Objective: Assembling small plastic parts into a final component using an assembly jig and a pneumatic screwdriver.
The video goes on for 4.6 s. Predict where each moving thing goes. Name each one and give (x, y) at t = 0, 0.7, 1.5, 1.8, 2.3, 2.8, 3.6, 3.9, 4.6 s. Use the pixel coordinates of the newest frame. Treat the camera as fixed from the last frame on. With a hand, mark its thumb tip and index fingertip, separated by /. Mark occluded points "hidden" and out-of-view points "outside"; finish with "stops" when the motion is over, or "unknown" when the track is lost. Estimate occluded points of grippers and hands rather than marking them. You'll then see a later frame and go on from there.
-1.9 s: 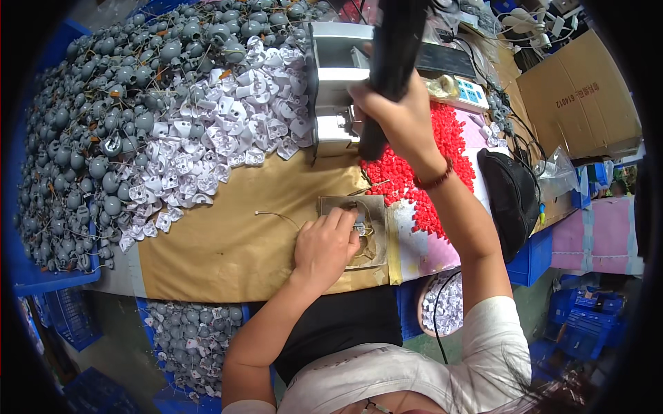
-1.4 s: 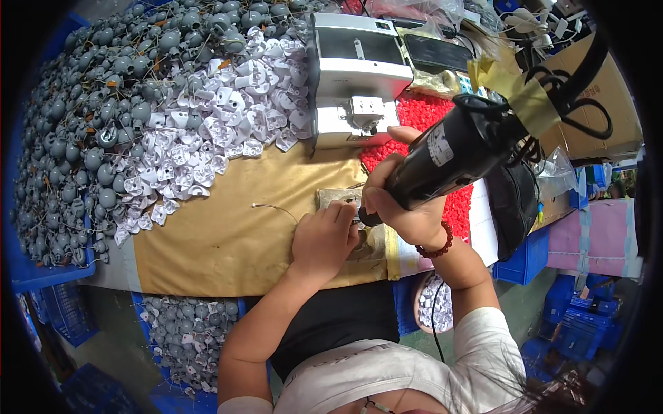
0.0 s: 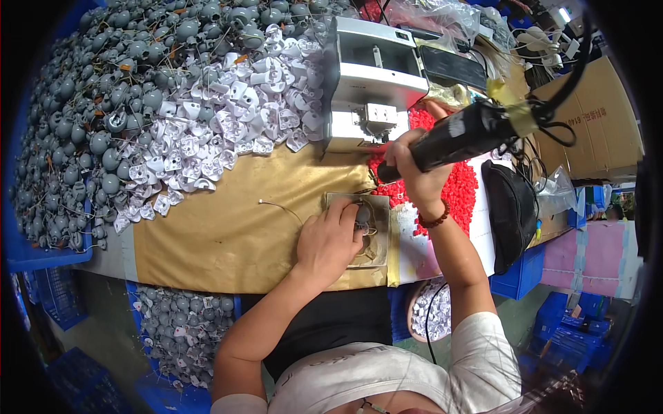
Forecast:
black powered screwdriver: (456, 140) (494, 100) (506, 116) (484, 50) (441, 153) (424, 144) stops
gray round plastic part with cord: (362, 216) (362, 216) (362, 216) (363, 217) (368, 222) (364, 218) (169, 300) (135, 306) hidden
left hand: (358, 234)/(354, 211) (357, 235)/(356, 214) (357, 235)/(355, 215) (355, 233)/(355, 215) (358, 238)/(361, 220) (362, 236)/(362, 223) (175, 309)/(164, 297) (138, 307)/(130, 305) (263, 159)/(264, 143)
right hand: (395, 147)/(430, 102) (430, 92)/(462, 52) (428, 104)/(472, 56) (424, 31)/(450, 26) (431, 162)/(447, 141) (405, 174)/(401, 177) (400, 188)/(384, 178) (444, 174)/(441, 162) (442, 177)/(442, 174)

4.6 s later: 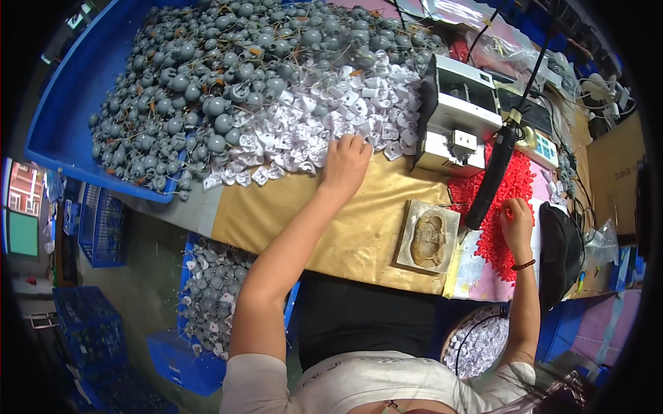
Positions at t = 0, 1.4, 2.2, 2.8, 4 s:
small white plastic shell: hidden (425, 236) (440, 231) (430, 231) (427, 231)
gray round plastic part with cord: hidden hidden (399, 232) (399, 266) (398, 250)
left hand: (361, 162)/(365, 148) (342, 55)/(359, 49) (415, 236)/(419, 218) (408, 274)/(413, 266) (401, 259)/(409, 248)
right hand: (506, 211)/(507, 208) (428, 254)/(427, 239) (447, 240)/(435, 223) (439, 244)/(435, 233) (431, 257)/(431, 246)

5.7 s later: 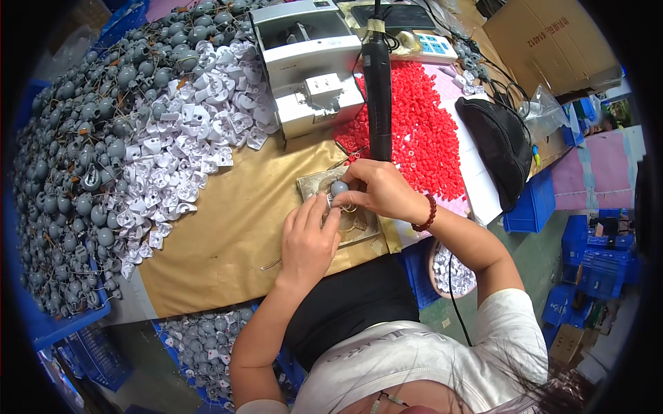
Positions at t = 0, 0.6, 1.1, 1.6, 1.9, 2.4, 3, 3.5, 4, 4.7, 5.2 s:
black powered screwdriver: (378, 98) (370, 101) (394, 19) (331, 10) (329, 34) (405, 110) (422, 182) (418, 125) (371, 93) stops
gray round plastic part with cord: (338, 190) (334, 195) (328, 204) (336, 189) (335, 191) (337, 196) (336, 198) (340, 192) (346, 192) (169, 327) hidden
left hand: (328, 228)/(334, 210) (331, 207)/(327, 187) (323, 214)/(320, 193) (334, 212)/(332, 192) (336, 211)/(332, 190) (335, 211)/(331, 194) (337, 213)/(335, 189) (338, 211)/(333, 188) (343, 211)/(338, 194) (174, 327)/(161, 322) (154, 335)/(142, 336)
right hand: (337, 202)/(348, 182) (353, 117)/(370, 91) (348, 65)/(382, 27) (288, 29)/(305, 12) (293, 83)/(299, 39) (329, 182)/(334, 149) (340, 210)/(334, 161) (353, 168)/(360, 115) (358, 178)/(354, 160) (364, 145)/(353, 145) (420, 120)/(415, 108)

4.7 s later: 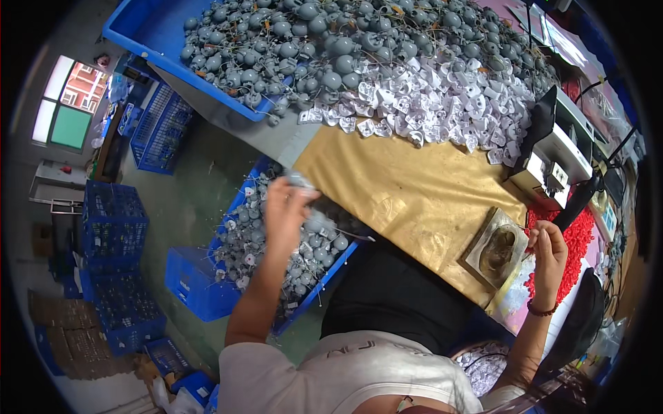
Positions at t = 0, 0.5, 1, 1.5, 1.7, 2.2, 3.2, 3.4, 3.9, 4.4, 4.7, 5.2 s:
small white plastic shell: hidden hidden hidden (453, 205) (477, 221) (506, 246) (503, 245) (499, 245) (518, 242) (498, 245) stops
gray round plastic part with cord: hidden hidden hidden hidden hidden hidden (487, 131) (479, 166) (463, 267) (468, 268) (467, 273) (468, 228)
gray round plastic part with cord: hidden hidden hidden hidden hidden hidden (453, 159) (466, 181) (464, 168) stops
tiny red plastic piece: hidden hidden hidden hidden hidden (551, 256) hidden hidden hidden (499, 246) hidden hidden
left hand: (306, 189)/(298, 174) (259, 174)/(247, 163) (452, 157)/(464, 138) (442, 206)/(449, 199) (465, 230)/(471, 224) (501, 172)/(505, 158) (462, 124)/(467, 124) (476, 150)/(475, 153) (509, 243)/(486, 263) (476, 277)/(483, 261) (471, 279)/(482, 266) (476, 257)/(499, 245)
right hand: (543, 234)/(537, 227) (567, 256)/(571, 245) (558, 257)/(561, 253) (558, 254)/(561, 252) (561, 254)/(563, 251) (548, 261)/(557, 265) (498, 261)/(502, 250) (493, 260)/(497, 246) (501, 280)/(518, 244) (497, 267)/(500, 255) (493, 268)/(497, 252) (521, 274)/(527, 253)

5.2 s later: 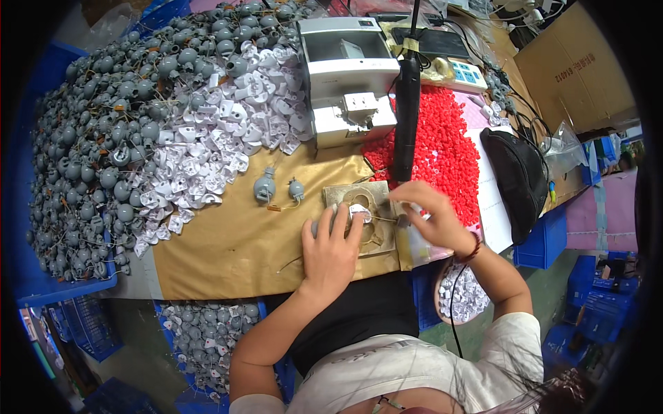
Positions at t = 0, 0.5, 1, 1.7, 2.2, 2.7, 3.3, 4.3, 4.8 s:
black powered screwdriver: (406, 117) (406, 117) (406, 117) (405, 118) (427, 40) (399, 81) (435, 148) (444, 129) (407, 118)
gray round plastic part with cord: (316, 228) (408, 196) (363, 203) (363, 202) (363, 205) (363, 205) (360, 208) (360, 203) (367, 212)
left hand: (348, 241)/(357, 214) (345, 238)/(355, 218) (347, 238)/(354, 221) (356, 222)/(358, 204) (356, 223)/(357, 204) (358, 223)/(356, 206) (356, 222)/(354, 211) (354, 222)/(349, 202) (357, 227)/(358, 210)
right hand: (404, 215)/(392, 196) (400, 210)/(396, 193) (362, 213)/(366, 200) (394, 128)/(410, 103) (367, 52)/(386, 38) (353, 130)/(364, 99) (357, 196)/(367, 187) (383, 160)/(395, 130) (381, 205)/(384, 182)

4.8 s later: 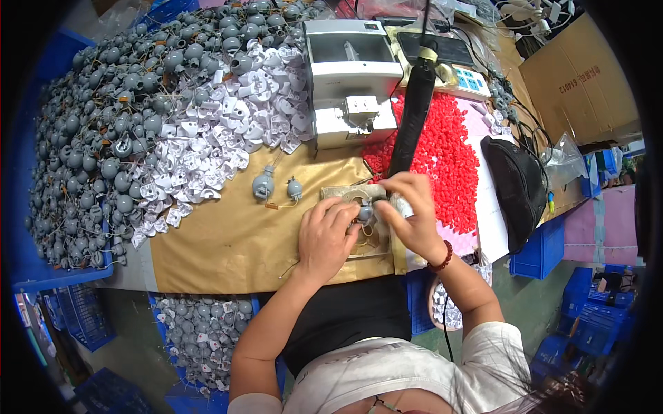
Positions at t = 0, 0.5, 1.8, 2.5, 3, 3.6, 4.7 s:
gray round plastic part with cord: (365, 213) (306, 238) hidden hidden hidden hidden hidden
gray round plastic part with cord: (263, 185) (263, 185) (263, 185) (263, 185) (263, 185) (263, 185) (324, 258)
tiny red plastic piece: hidden hidden hidden hidden (420, 173) (389, 207) (359, 221)
left hand: (354, 228)/(355, 211) (302, 259)/(291, 233) (225, 347)/(224, 344) (276, 150)/(274, 139) (303, 126)/(302, 117) (358, 226)/(358, 212) (329, 240)/(329, 237)
right hand: (379, 207)/(382, 185) (339, 186)/(328, 183) (448, 178)/(444, 168) (455, 172)/(456, 170) (421, 181)/(422, 175) (389, 211)/(392, 204) (352, 245)/(344, 213)

